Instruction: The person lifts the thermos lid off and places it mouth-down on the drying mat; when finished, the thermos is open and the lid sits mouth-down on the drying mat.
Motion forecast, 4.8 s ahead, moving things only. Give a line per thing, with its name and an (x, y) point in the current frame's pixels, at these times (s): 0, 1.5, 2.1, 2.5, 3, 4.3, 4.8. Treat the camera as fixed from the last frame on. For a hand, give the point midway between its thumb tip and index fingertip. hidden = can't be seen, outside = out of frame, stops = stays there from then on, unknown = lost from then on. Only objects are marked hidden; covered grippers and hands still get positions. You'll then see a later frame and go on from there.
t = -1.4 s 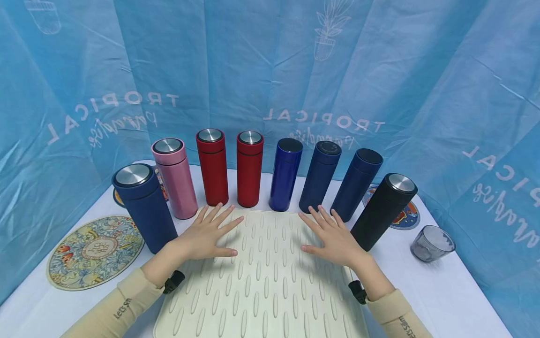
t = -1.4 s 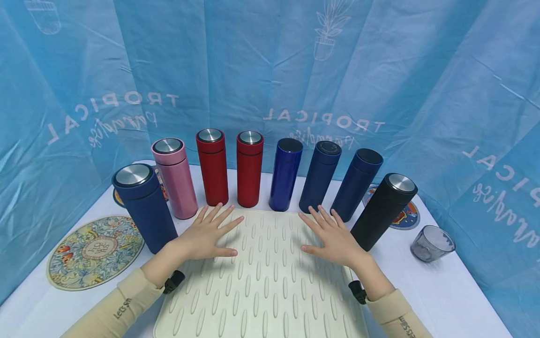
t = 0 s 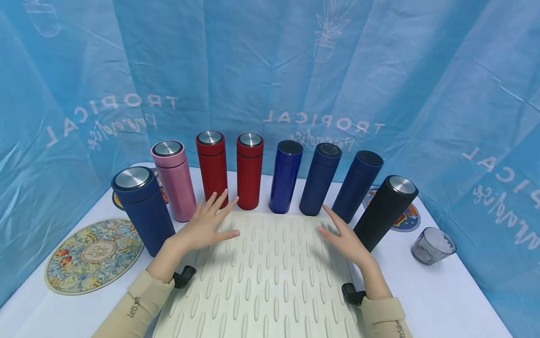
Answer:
navy blue thermos body: (150, 222) (150, 222) (150, 222) (150, 222) (152, 221) (185, 205) (214, 199)
navy thermos lid with steel top: (134, 183) (134, 183) (134, 183) (134, 183) (133, 183) (189, 170) (247, 180)
left hand: (233, 216) (209, 190) (140, 174) (124, 183) (147, 205) (188, 193) (221, 196)

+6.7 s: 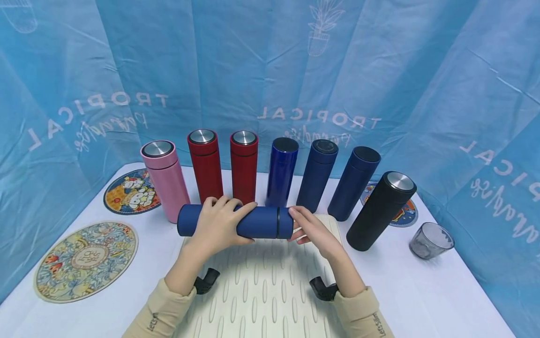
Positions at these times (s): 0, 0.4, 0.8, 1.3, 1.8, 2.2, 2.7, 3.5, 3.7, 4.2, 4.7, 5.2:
right hand: (283, 209) (281, 212) (282, 216) (280, 217) (280, 217) (279, 220) (277, 223) (285, 208) (283, 215) (282, 219) (279, 222) (278, 224)

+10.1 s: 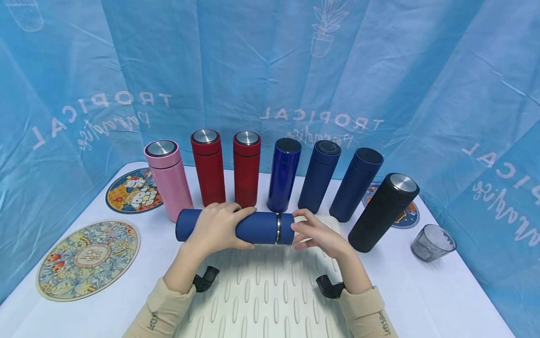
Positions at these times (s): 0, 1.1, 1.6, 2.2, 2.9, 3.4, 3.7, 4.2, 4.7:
navy blue thermos body: (228, 226) (229, 227) (230, 226) (230, 226) (221, 218) (206, 213) (184, 211) (159, 217) (156, 219)
left hand: (249, 228) (250, 228) (250, 228) (249, 226) (237, 216) (211, 210) (188, 204) (154, 204) (150, 204)

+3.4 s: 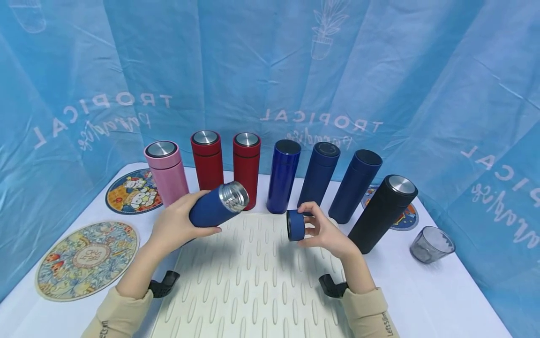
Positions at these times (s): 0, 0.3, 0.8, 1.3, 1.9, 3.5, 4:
navy blue thermos body: (206, 213) (183, 212) (159, 217) (156, 219) stops
navy thermos lid with steel top: (295, 225) (295, 225) (296, 226) (295, 226) (295, 227) (255, 224) (234, 221)
left hand: (210, 210) (187, 205) (154, 204) (149, 204) (146, 201) (144, 205) unknown
right hand: (292, 226) (292, 226) (292, 226) (292, 226) (291, 227) (246, 222) (224, 219)

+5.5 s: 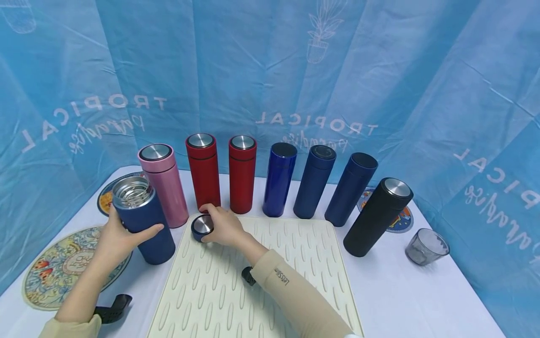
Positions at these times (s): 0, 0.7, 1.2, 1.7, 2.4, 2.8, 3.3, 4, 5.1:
right hand: (197, 224) (212, 216) (237, 212) (265, 210) (297, 212) (308, 215) (313, 219) (311, 224) (311, 225)

